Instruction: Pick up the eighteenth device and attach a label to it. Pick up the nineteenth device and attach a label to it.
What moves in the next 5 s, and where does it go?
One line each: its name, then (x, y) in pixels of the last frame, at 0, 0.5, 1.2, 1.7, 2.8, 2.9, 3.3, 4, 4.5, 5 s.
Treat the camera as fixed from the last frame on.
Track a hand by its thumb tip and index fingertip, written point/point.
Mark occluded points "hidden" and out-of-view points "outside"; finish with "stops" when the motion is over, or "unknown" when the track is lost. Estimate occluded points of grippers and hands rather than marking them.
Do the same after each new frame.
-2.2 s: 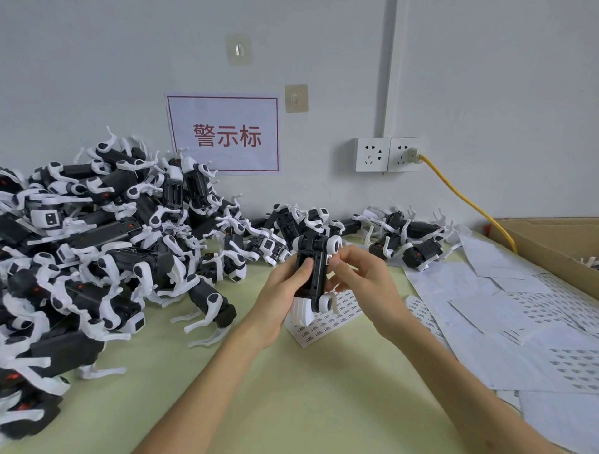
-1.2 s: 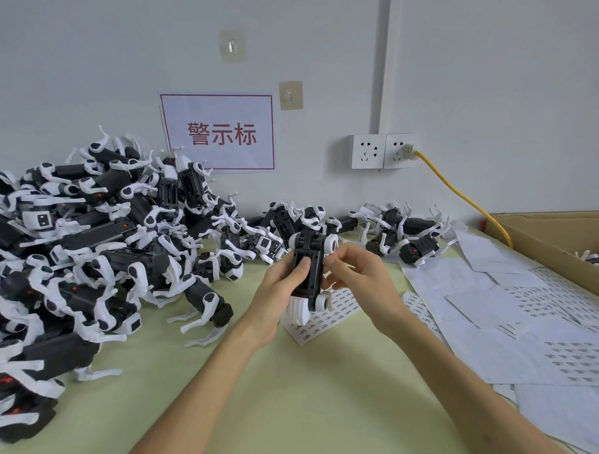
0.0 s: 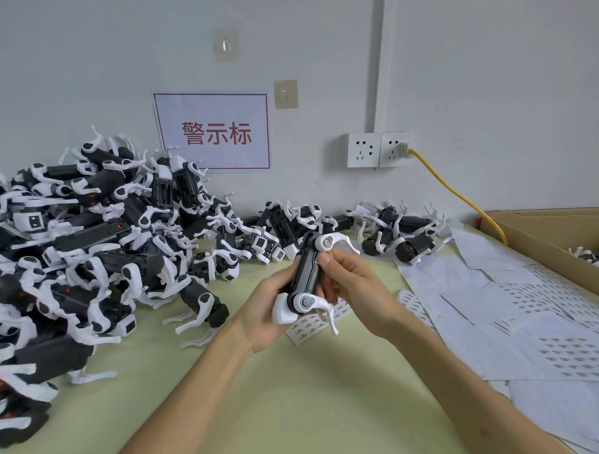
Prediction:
black and white robot dog toy: (281, 225) (281, 225) (281, 225) (281, 225) (281, 225) (281, 225) (281, 225) (284, 233) (309, 230) (314, 218)
left hand: (305, 257)/(327, 265) (312, 253)/(337, 257) (298, 255)/(316, 264) (299, 272)/(321, 280) (270, 273)/(283, 271) (270, 273)/(285, 270) (274, 272)/(288, 273) (272, 269)/(287, 269) (274, 272)/(283, 272) (278, 274)/(289, 275)
right hand: (319, 255)/(321, 280) (315, 253)/(323, 282) (326, 272)/(313, 266) (324, 285)/(310, 260) (404, 257)/(429, 247) (406, 256)/(430, 242) (352, 242)/(358, 217) (293, 255)/(299, 229) (310, 239)/(307, 238) (313, 220)/(319, 226)

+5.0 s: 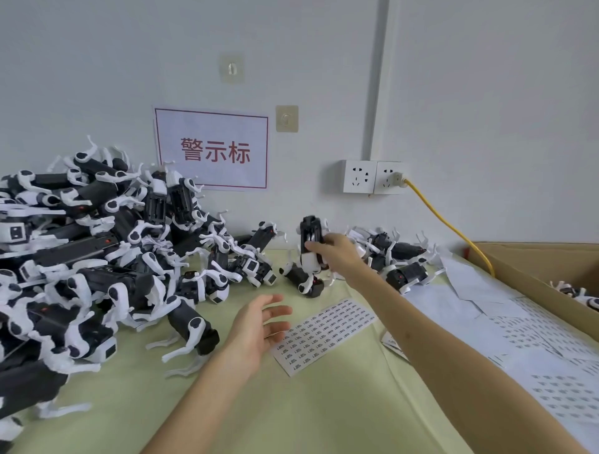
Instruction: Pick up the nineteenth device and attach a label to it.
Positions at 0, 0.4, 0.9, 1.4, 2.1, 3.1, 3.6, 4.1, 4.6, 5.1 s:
black and white robot dog toy: (312, 242) (346, 224) (316, 265) (297, 274) (327, 270) (305, 283) (267, 275) (251, 271) (245, 274) (243, 274)
white sheet of small labels: (323, 335) (323, 335) (323, 335) (323, 335) (323, 335) (323, 335) (323, 335) (322, 335) (326, 344) (328, 347)
left hand: (272, 299)/(283, 300) (278, 295)/(283, 296) (316, 284)/(302, 254) (274, 270)/(283, 277) (269, 270)/(298, 281) (302, 281)/(316, 283) (263, 267)/(289, 280) (252, 266)/(258, 271) (267, 286)/(265, 280) (271, 286)/(268, 281)
right hand: (309, 244)/(314, 250) (344, 226)/(326, 227) (304, 269)/(297, 269) (337, 259)/(340, 282) (337, 278)/(329, 260) (312, 281)/(307, 263) (308, 295)/(288, 279) (301, 339)/(293, 313) (294, 347)/(292, 332) (298, 347)/(294, 323)

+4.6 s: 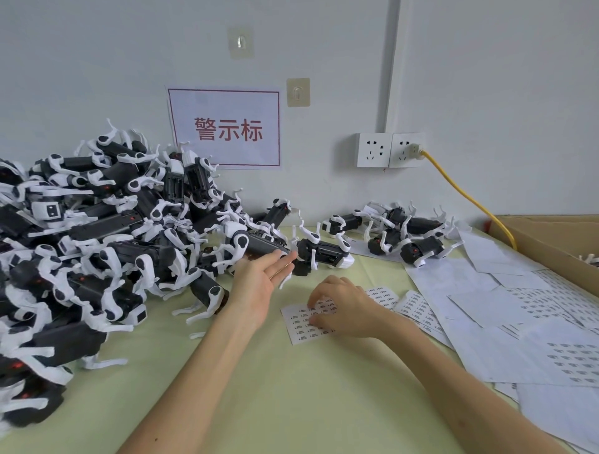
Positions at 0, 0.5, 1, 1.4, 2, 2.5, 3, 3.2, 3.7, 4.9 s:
black and white robot dog toy: (259, 245) (257, 245) (277, 244) (279, 241) (290, 239) (289, 233) (291, 233) (292, 236) (283, 237) (295, 243)
white sheet of small labels: (339, 313) (341, 315) (323, 281) (319, 279) (322, 288) (325, 290) (324, 290) (324, 291) (317, 288) (323, 293)
left hand: (280, 257)/(278, 252) (284, 257)/(282, 253) (306, 271)/(302, 259) (306, 276)/(300, 259) (308, 274)/(301, 248) (308, 275)/(305, 247) (307, 276)/(302, 248) (310, 268)/(299, 245) (302, 260)/(286, 244) (310, 270)/(296, 242)
right hand: (308, 316)/(306, 302) (312, 315)/(307, 293) (328, 261)/(325, 259) (314, 268)/(313, 257) (318, 270)/(319, 266) (321, 267)/(321, 263) (320, 268)/(321, 267) (321, 269)/(322, 269) (316, 270)/(316, 268) (330, 271)/(323, 276)

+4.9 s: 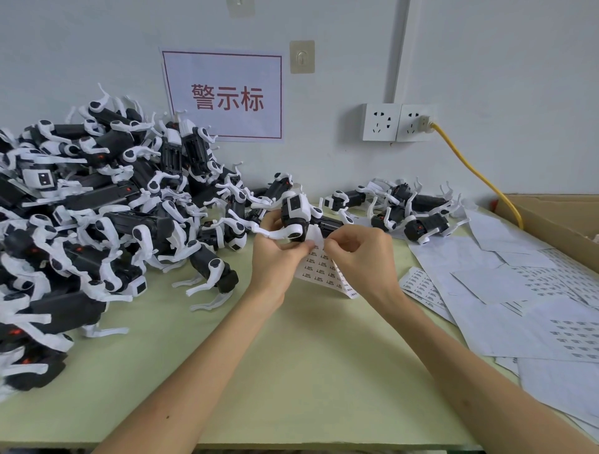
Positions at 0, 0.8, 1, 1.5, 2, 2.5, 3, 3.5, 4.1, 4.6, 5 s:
black and white robot dog toy: (298, 216) (296, 215) (293, 215) (256, 211) (286, 208) (278, 207) (275, 205) (283, 201) (285, 201) (293, 207) (289, 208)
white sheet of small labels: (326, 266) (326, 265) (325, 265) (325, 286) stops
left hand: (312, 244)/(299, 215) (311, 243)/(297, 214) (307, 243)/(293, 215) (264, 224)/(247, 215) (296, 209)/(297, 211) (285, 205)/(291, 206) (287, 207)/(282, 214) (300, 213)/(284, 194) (301, 213)/(286, 195) (309, 217)/(293, 197) (289, 204)/(292, 217)
right hand: (333, 245)/(325, 249) (325, 240)/(324, 246) (327, 239)/(324, 246) (332, 222)/(327, 236) (319, 225)/(329, 260) (316, 231)/(326, 262) (314, 236)/(308, 247) (319, 232)/(320, 246) (312, 240)/(308, 249) (318, 240)/(316, 243) (336, 229)/(338, 232)

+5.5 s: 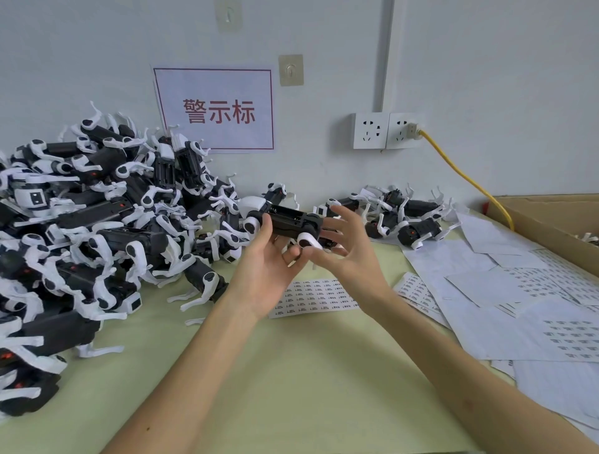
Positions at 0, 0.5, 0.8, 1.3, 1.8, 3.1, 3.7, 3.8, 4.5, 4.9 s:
black and white robot dog toy: (285, 221) (347, 191) (329, 266) (295, 239) (305, 243) (307, 245) (307, 241) (307, 242) (309, 248) (306, 254)
left hand: (274, 213)/(304, 215) (310, 253)/(328, 251) (315, 235)/(338, 260) (285, 222)/(307, 230) (300, 225)/(315, 234) (307, 230)/(315, 235) (310, 232)/(312, 230) (311, 233)/(313, 231) (303, 225)/(328, 244) (304, 223)/(330, 247)
right hand: (302, 252)/(327, 207) (378, 199)/(366, 202) (334, 215)/(328, 226) (359, 214)/(353, 216) (320, 234)/(320, 241) (321, 233)/(321, 242) (320, 235)/(323, 243) (319, 237)/(325, 246) (313, 231)/(328, 256) (312, 236)/(326, 261)

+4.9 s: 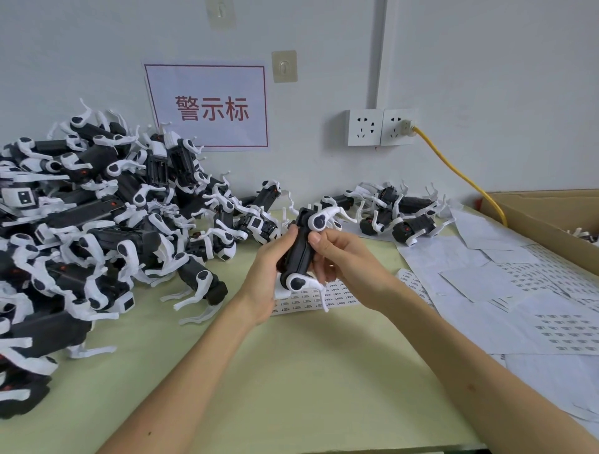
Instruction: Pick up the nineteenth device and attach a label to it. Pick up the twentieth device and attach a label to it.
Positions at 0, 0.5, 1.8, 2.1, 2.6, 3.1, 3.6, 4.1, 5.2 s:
black and white robot dog toy: (299, 251) (296, 250) (328, 235) (553, 141) hidden hidden hidden hidden hidden
black and white robot dog toy: (318, 234) (318, 234) (318, 234) (318, 234) (318, 234) (302, 227) (329, 193) (305, 241) (299, 226)
left hand: (298, 220)/(324, 245) (294, 233)/(316, 245) (269, 239)/(290, 248) (266, 234)/(289, 243) (271, 244)/(288, 250) (273, 252)/(283, 254) (282, 248)/(290, 250) (291, 230)/(287, 231) (254, 215)/(285, 226)
right hand: (306, 233)/(320, 258) (330, 237)/(322, 232) (343, 233)/(333, 235) (476, 201)/(445, 189) (329, 242)/(334, 217) (292, 229)/(299, 213) (352, 178)/(355, 189) (340, 227)/(351, 209) (304, 239)/(308, 219)

